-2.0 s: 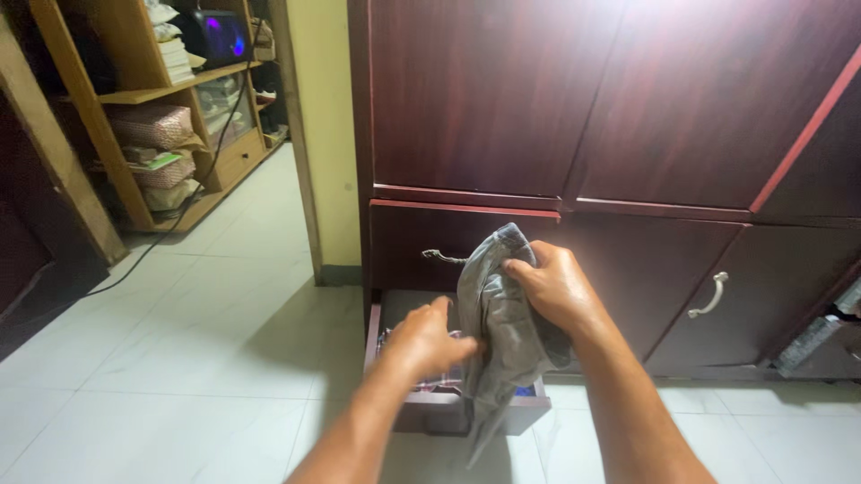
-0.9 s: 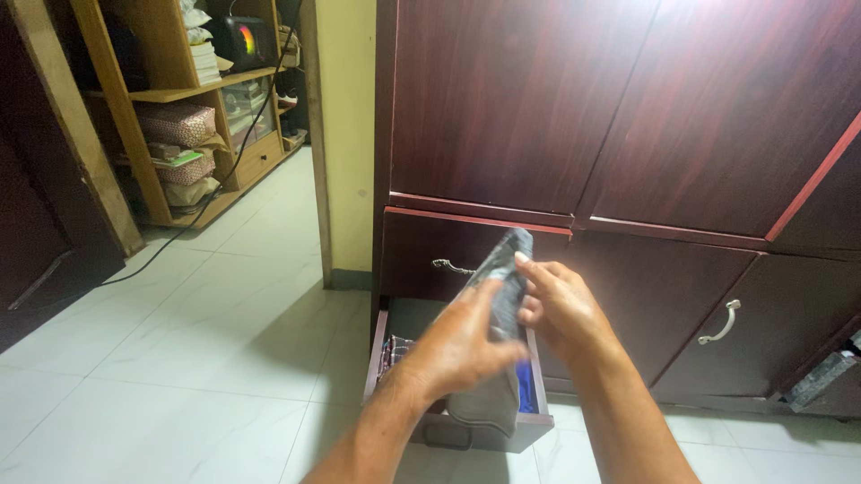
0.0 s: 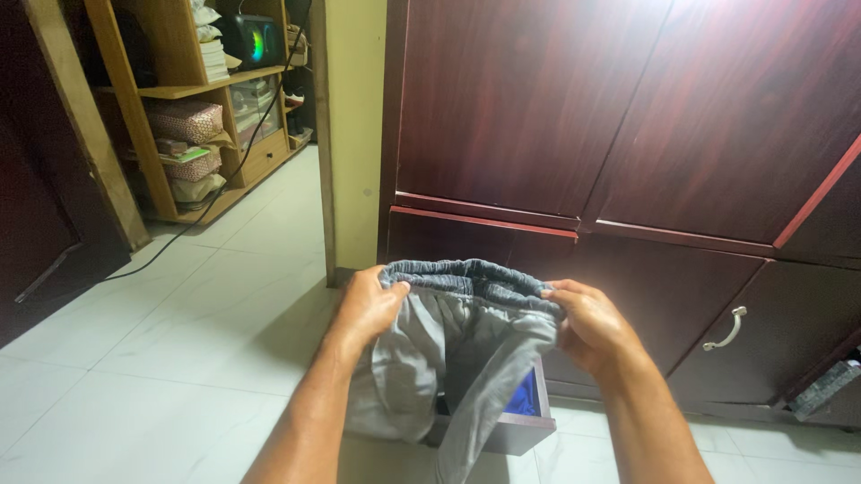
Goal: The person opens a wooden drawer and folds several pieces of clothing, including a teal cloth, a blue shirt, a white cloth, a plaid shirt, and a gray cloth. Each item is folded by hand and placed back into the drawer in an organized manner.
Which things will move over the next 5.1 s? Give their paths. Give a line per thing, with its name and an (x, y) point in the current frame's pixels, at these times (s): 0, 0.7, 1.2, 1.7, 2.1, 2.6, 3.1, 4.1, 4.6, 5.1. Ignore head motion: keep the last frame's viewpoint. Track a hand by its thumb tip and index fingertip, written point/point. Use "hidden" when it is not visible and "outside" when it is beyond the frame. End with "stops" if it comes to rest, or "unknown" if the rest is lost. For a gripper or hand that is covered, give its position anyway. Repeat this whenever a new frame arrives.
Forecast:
gray shorts with elastic waistband: (460, 347) (470, 345) (503, 318) (525, 327) (530, 307) (520, 291) (488, 295) (496, 311) (476, 287) (488, 304)
left hand: (406, 283)/(404, 279) (494, 324)/(491, 305) (447, 329)/(448, 290) (462, 363)/(458, 320) (467, 333)/(470, 334) (518, 387)/(499, 318) (426, 288)/(442, 279) (449, 273)/(479, 285) (437, 254)/(462, 263) (454, 300)/(452, 298)
right hand: (548, 291)/(534, 287) (497, 270)/(479, 298) (540, 275)/(530, 273) (563, 283)/(547, 264) (570, 263)/(563, 259) (543, 248)/(542, 247) (541, 272)/(525, 274) (534, 287)/(530, 265) (517, 284)/(505, 275) (529, 302)/(528, 297)

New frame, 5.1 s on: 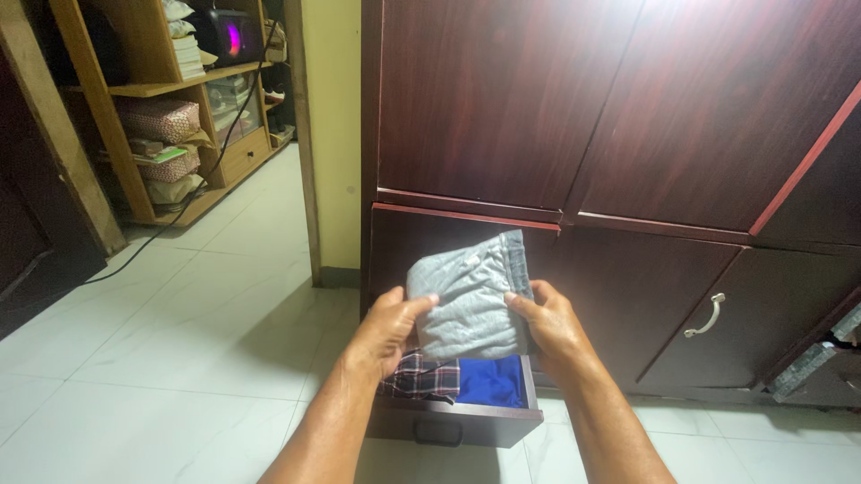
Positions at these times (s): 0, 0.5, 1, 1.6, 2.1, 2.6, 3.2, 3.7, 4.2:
gray shorts with elastic waistband: (470, 298) (488, 325) (487, 365) (488, 365) (477, 371) stops
left hand: (435, 296)/(434, 294) (465, 324)/(465, 303) (468, 365)/(448, 330) (466, 391)/(471, 350) (458, 406)/(462, 362) stops
right hand: (510, 296)/(509, 290) (519, 325)/(520, 324) (512, 370)/(526, 365) (503, 379)/(497, 351) (508, 398)/(489, 369) (502, 401)/(485, 365) (494, 409)/(486, 372) (470, 402)/(476, 354) (471, 405)/(479, 358)

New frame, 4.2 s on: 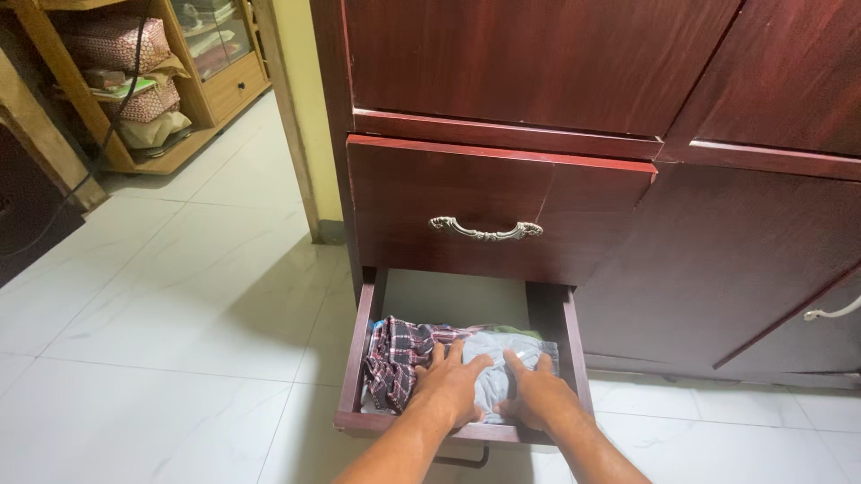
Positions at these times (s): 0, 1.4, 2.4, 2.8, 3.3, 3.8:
gray shorts with elastic waistband: (500, 372) (497, 371) (510, 389) stops
left hand: (476, 423)/(490, 362) (476, 412)/(471, 352) (409, 376)/(414, 339) (397, 428)/(394, 380) (406, 436)/(402, 385) (399, 446)/(392, 402)
right hand: (499, 413)/(510, 348) (499, 415)/(510, 348) (512, 373)/(524, 328) (514, 432)/(519, 387) (514, 445)/(512, 394) (511, 447)/(508, 397)

